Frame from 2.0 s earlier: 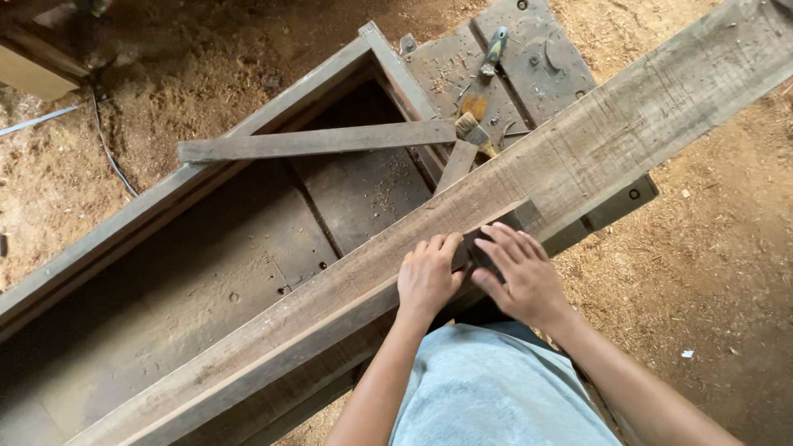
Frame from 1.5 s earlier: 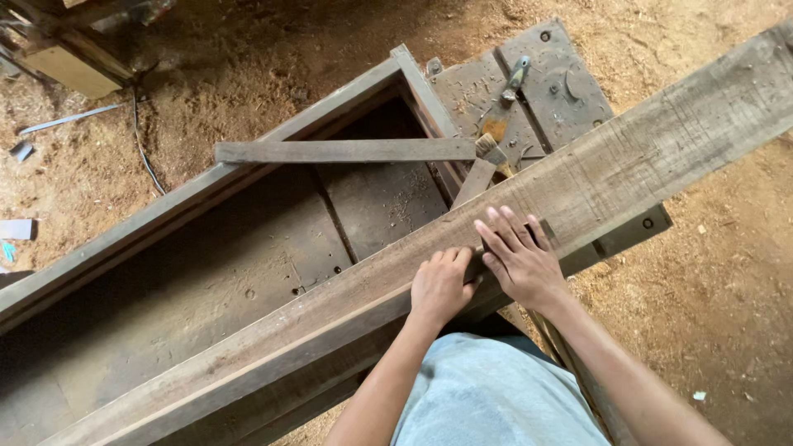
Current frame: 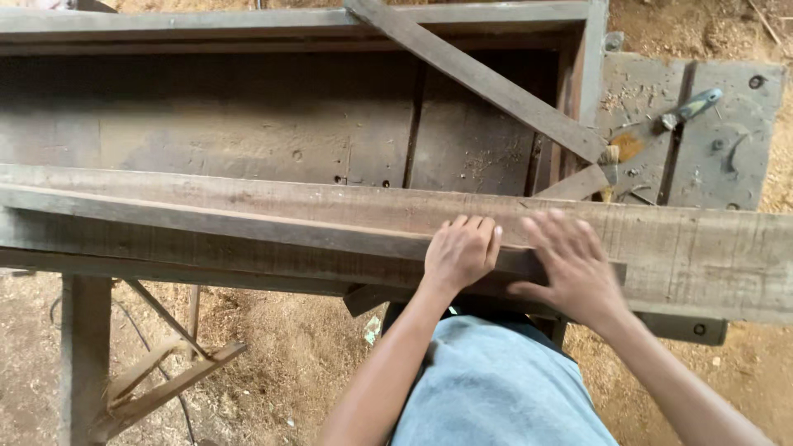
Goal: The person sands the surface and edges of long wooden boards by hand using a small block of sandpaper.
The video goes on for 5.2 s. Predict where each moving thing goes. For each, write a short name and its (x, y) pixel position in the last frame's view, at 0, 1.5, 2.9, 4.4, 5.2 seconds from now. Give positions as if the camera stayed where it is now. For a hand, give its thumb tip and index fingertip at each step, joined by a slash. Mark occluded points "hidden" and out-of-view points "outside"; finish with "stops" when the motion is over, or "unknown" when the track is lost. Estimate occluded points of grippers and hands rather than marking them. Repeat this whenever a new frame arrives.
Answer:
small dark sandpaper block: (558, 263) (556, 264) (553, 268) (543, 279) (523, 268)
long narrow wooden strip: (291, 230) (292, 231) (336, 259) (323, 260) (329, 257)
left hand: (498, 230)/(486, 235) (480, 271)/(477, 245) (488, 282)/(489, 257) (498, 299)/(500, 260) (464, 247)/(449, 244)
right hand: (514, 291)/(534, 220) (513, 290)/(536, 223) (520, 295)/(531, 249) (538, 257)/(545, 235) (497, 253)/(500, 232)

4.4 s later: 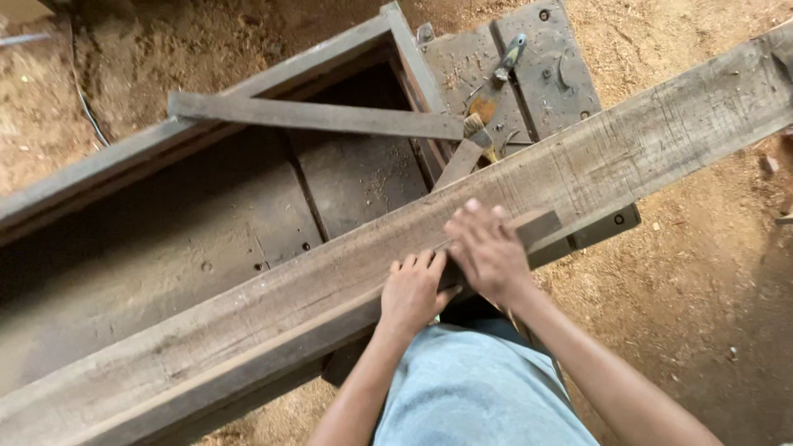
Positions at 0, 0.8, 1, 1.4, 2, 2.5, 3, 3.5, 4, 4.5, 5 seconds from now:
small dark sandpaper block: (481, 254) (460, 254) (452, 262) (468, 253) (473, 233) (490, 236) (462, 262) (536, 222) (529, 222) (488, 235) (515, 206)
long narrow wooden strip: (283, 352) (286, 347) (276, 351) (266, 356) (256, 345) (263, 352) (266, 357) (280, 347) (268, 358) (264, 342) (256, 342)
left hand: (456, 292)/(440, 257) (401, 266)/(388, 269) (393, 268)/(390, 275) (389, 263)/(388, 280) (387, 254)/(382, 277) (392, 266)/(389, 280) (396, 272)/(390, 285) (452, 254)/(443, 245) (436, 243)/(429, 251) (425, 229)/(419, 251) (424, 224)/(417, 248)
right hand: (465, 239)/(462, 215) (432, 254)/(425, 235) (418, 260)/(411, 238) (433, 253)/(429, 225) (430, 238)/(423, 207) (449, 228)/(446, 195) (451, 257)/(438, 222) (491, 216)/(495, 182) (497, 256)/(500, 215) (469, 267)/(476, 210) (472, 257)/(489, 199)

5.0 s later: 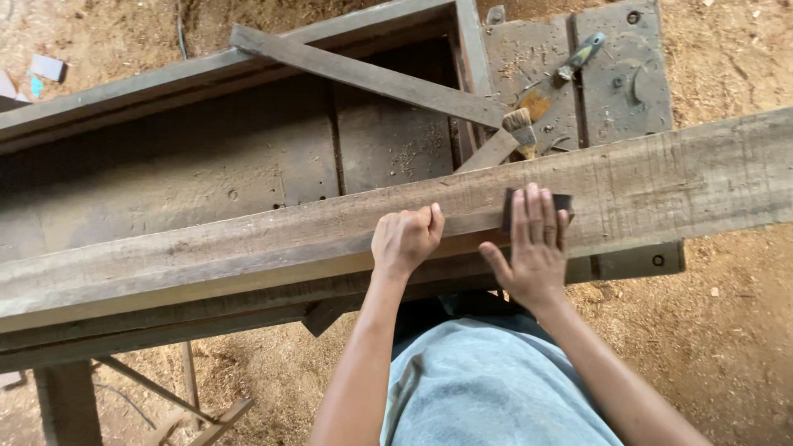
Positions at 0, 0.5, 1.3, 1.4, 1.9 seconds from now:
small dark sandpaper block: (537, 211) (504, 222) (553, 231) (473, 251) (488, 249)
long narrow wooden strip: (248, 269) (255, 267) (255, 288) (244, 288) (243, 288)
left hand: (436, 205)/(424, 228) (434, 204)/(424, 228) (436, 231)/(431, 240) (422, 239)/(418, 241) (407, 251)/(407, 250)
right hand: (477, 252)/(511, 197) (466, 261)/(497, 202) (479, 266)/(516, 211) (450, 289)/(471, 232) (444, 281)/(475, 229)

